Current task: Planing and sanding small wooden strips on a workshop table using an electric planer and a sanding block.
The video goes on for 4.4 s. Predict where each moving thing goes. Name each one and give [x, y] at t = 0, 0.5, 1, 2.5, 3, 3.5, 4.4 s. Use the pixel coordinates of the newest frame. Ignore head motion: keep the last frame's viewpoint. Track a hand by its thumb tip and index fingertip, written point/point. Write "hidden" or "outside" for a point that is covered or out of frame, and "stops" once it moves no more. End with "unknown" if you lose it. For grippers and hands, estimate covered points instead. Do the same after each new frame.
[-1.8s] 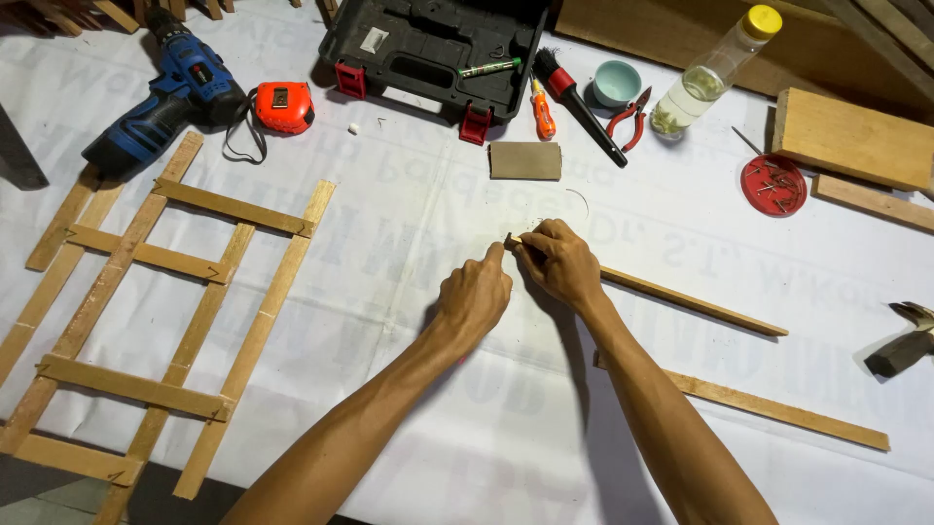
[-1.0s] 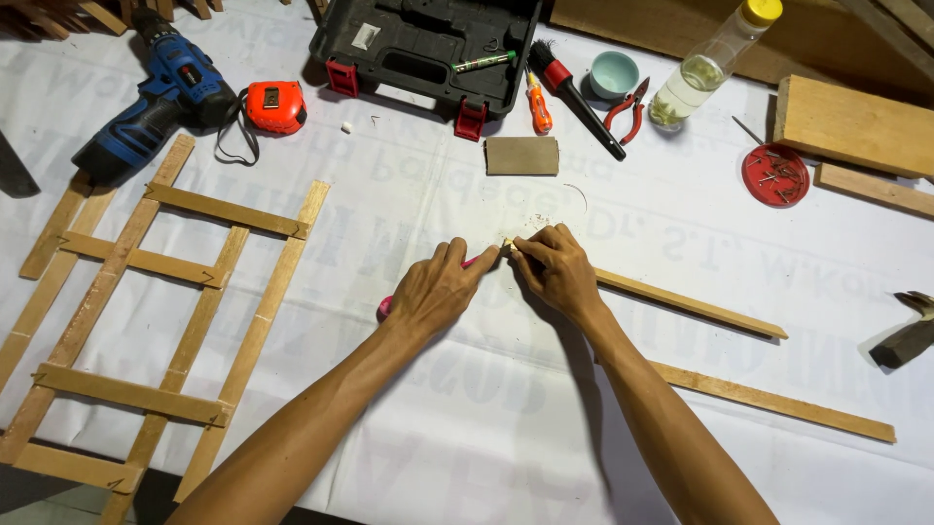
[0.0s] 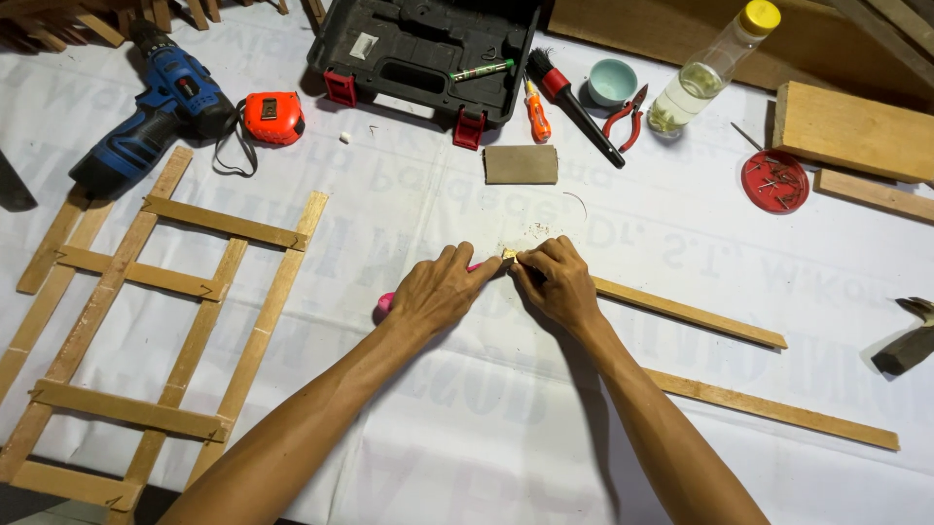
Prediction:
pink utility knife: [442, 280] [441, 285] [446, 274] [441, 228] [422, 216] stops
thin wooden strip: [645, 300] [642, 302] [642, 302] [618, 286] stops
thin wooden strip: [750, 404] [750, 404] [750, 404] [750, 404] [750, 404] [769, 428] [841, 524]
left hand: [478, 278]/[495, 258] [463, 278]/[491, 255] [478, 269]/[497, 241] [440, 265]/[444, 246] [627, 363]/[623, 357] [689, 407]/[691, 397] [702, 452]/[713, 419]
right hand: [513, 267]/[521, 260] [513, 265]/[524, 263] [512, 271]/[524, 266] [512, 270]/[515, 225] [685, 369]/[693, 343] [813, 439]/[814, 423] [856, 485]/[869, 453]

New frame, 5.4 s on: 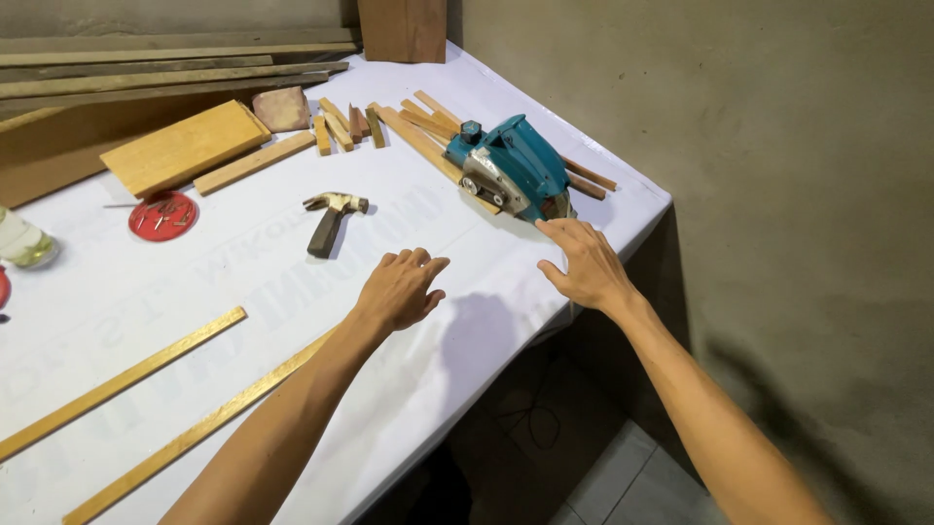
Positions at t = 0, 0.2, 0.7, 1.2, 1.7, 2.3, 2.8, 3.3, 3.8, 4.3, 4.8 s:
teal electric planer: [511, 172] [511, 172] [523, 173] [525, 171] [536, 165] [523, 174] [458, 239] [402, 294] [385, 320] [382, 313] [329, 351]
left hand: [439, 295]/[441, 263] [462, 244]/[455, 212] [485, 132]/[475, 112] [496, 122]/[481, 118] [499, 121]/[475, 120] [475, 158]/[441, 160] [411, 247]/[377, 261] [343, 312]/[316, 330] [322, 338]/[298, 355] [310, 336]/[290, 344] [250, 381]/[232, 394]
right hand: [542, 266]/[540, 223] [543, 226]/[542, 179] [525, 141]/[528, 99] [521, 134]/[511, 107] [542, 130]/[519, 105] [539, 151]/[507, 129] [478, 224]/[430, 214] [403, 287]/[354, 282] [385, 314]/[334, 311] [380, 313]/[328, 308] [316, 358]/[263, 351]

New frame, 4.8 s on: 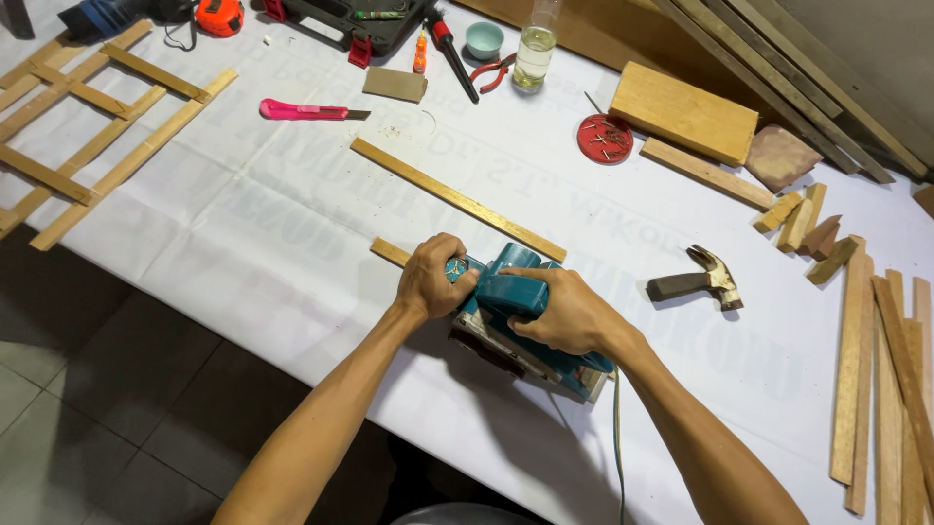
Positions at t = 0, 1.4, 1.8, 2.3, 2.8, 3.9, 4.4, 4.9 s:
teal electric planer: [525, 321] [606, 355] [674, 381] [660, 368] [604, 347] [448, 284] [537, 328] [715, 407]
left hand: [472, 275]/[457, 266] [542, 295]/[520, 292] [609, 321]/[582, 318] [596, 310]/[570, 305] [542, 290]/[520, 285] [401, 236]/[385, 231] [477, 268]/[455, 263] [644, 334]/[614, 325]
right hand: [516, 328]/[502, 276] [615, 364]/[585, 307] [687, 389]/[659, 332] [676, 377]/[643, 319] [605, 345]/[583, 300] [433, 276]/[421, 236] [534, 326]/[516, 277] [733, 416]/[696, 354]

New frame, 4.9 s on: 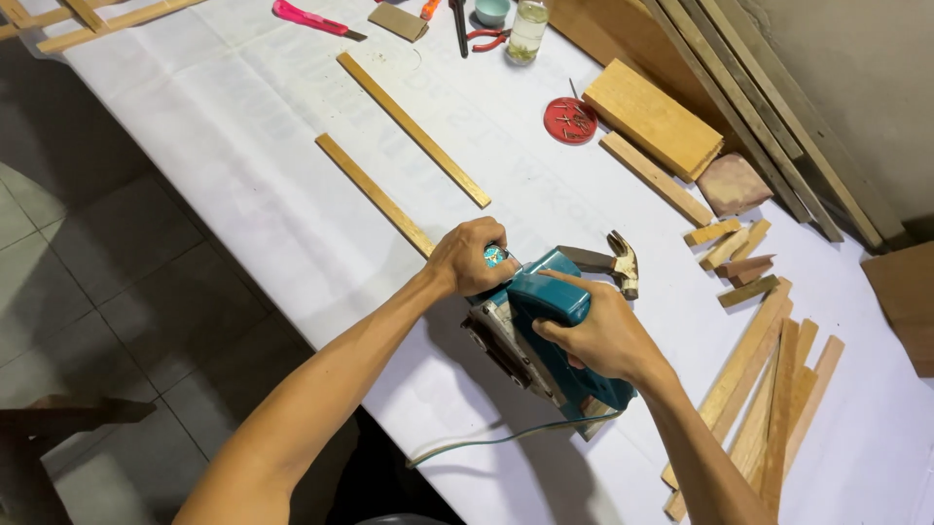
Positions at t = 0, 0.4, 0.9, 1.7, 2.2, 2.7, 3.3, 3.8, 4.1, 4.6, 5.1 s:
teal electric planer: [546, 338] [541, 340] [503, 303] [394, 206] [346, 174] [366, 187] [515, 319] [540, 352] [530, 333] [489, 286] [440, 234]
left hand: [513, 267]/[493, 257] [508, 275]/[491, 266] [471, 242]/[456, 234] [369, 156]/[358, 152] [325, 125]/[319, 123] [335, 136]/[326, 132] [483, 244]/[462, 239] [509, 280]/[489, 276] [496, 265]/[479, 260] [458, 224]/[442, 223] [415, 180]/[397, 180]
right hand: [538, 327]/[535, 278] [538, 333]/[537, 282] [495, 288]/[493, 247] [376, 183]/[382, 151] [325, 145]/[334, 115] [339, 165]/[347, 132] [507, 307]/[499, 262] [540, 345]/[530, 297] [526, 324]/[520, 278] [478, 266]/[475, 235] [426, 209]/[430, 184]

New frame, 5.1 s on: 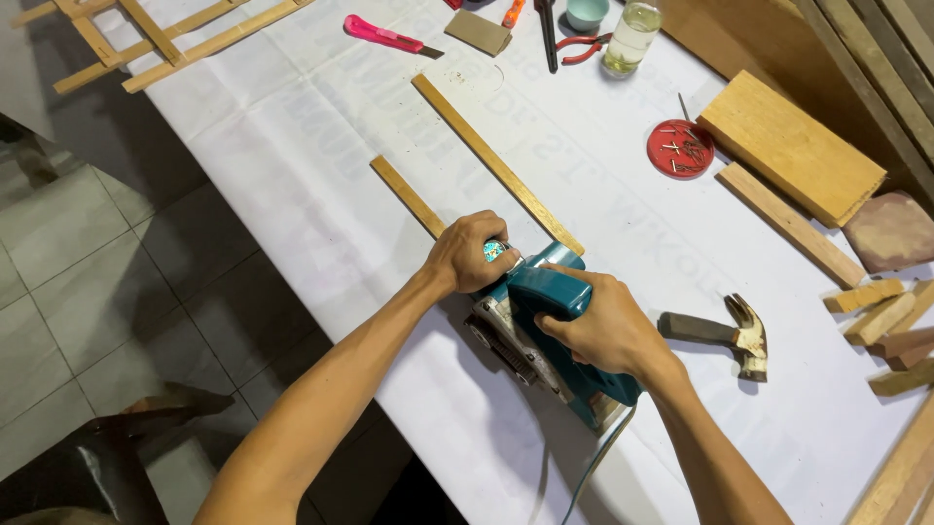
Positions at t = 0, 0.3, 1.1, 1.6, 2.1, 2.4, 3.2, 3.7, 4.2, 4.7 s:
teal electric planer: [549, 332] [500, 286] [400, 203] [437, 249] [585, 382] [629, 403] [525, 317] [447, 253] [409, 224] [456, 272]
left hand: [515, 255]/[493, 251] [468, 220]/[452, 218] [371, 146]/[363, 144] [406, 181]/[394, 178] [542, 288]/[522, 278] [581, 304]/[557, 296] [486, 240]/[470, 237] [418, 185]/[408, 181] [384, 162]/[377, 158] [427, 205]/[416, 201]
right hand: [540, 319]/[540, 277] [491, 271]/[492, 233] [373, 180]/[386, 142] [419, 234]/[423, 189] [578, 378]/[574, 320] [625, 398]/[619, 344] [509, 299]/[511, 261] [416, 221]/[423, 189] [381, 193]/[389, 166] [439, 254]/[445, 217]

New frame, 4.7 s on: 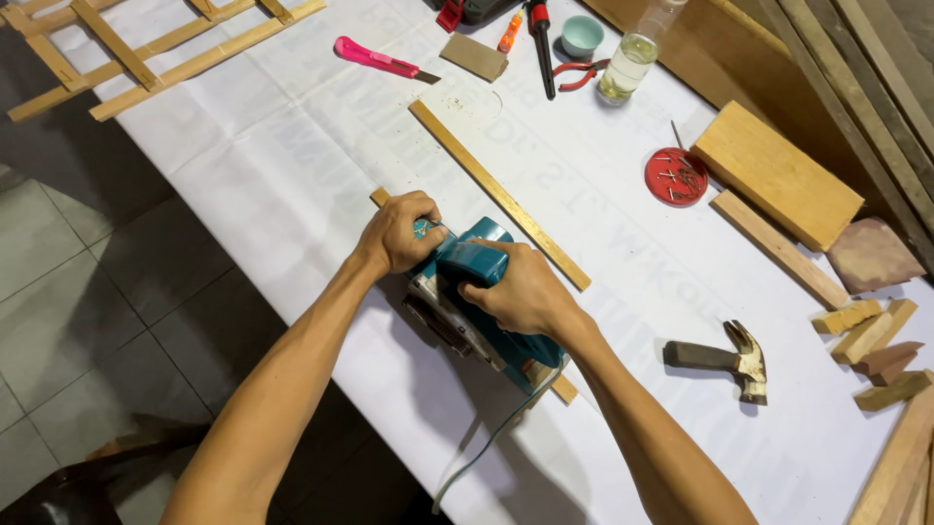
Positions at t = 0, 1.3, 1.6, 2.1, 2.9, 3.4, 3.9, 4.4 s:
teal electric planer: [479, 303] [568, 382] [503, 316] [419, 244] [431, 257] [553, 380] [625, 450] [576, 399]
left hand: [443, 233]/[429, 228] [525, 298]/[505, 292] [467, 244]/[451, 240] [390, 178]/[378, 176] [400, 175]/[396, 181] [517, 282]/[501, 284] [584, 345]/[564, 339] [537, 299]/[519, 299]
right hand: [471, 291]/[469, 250] [570, 377]/[560, 329] [496, 301]/[496, 262] [400, 218]/[408, 188] [404, 230]/[400, 193] [550, 366]/[530, 315] [631, 446]/[604, 383] [570, 387]/[551, 331]

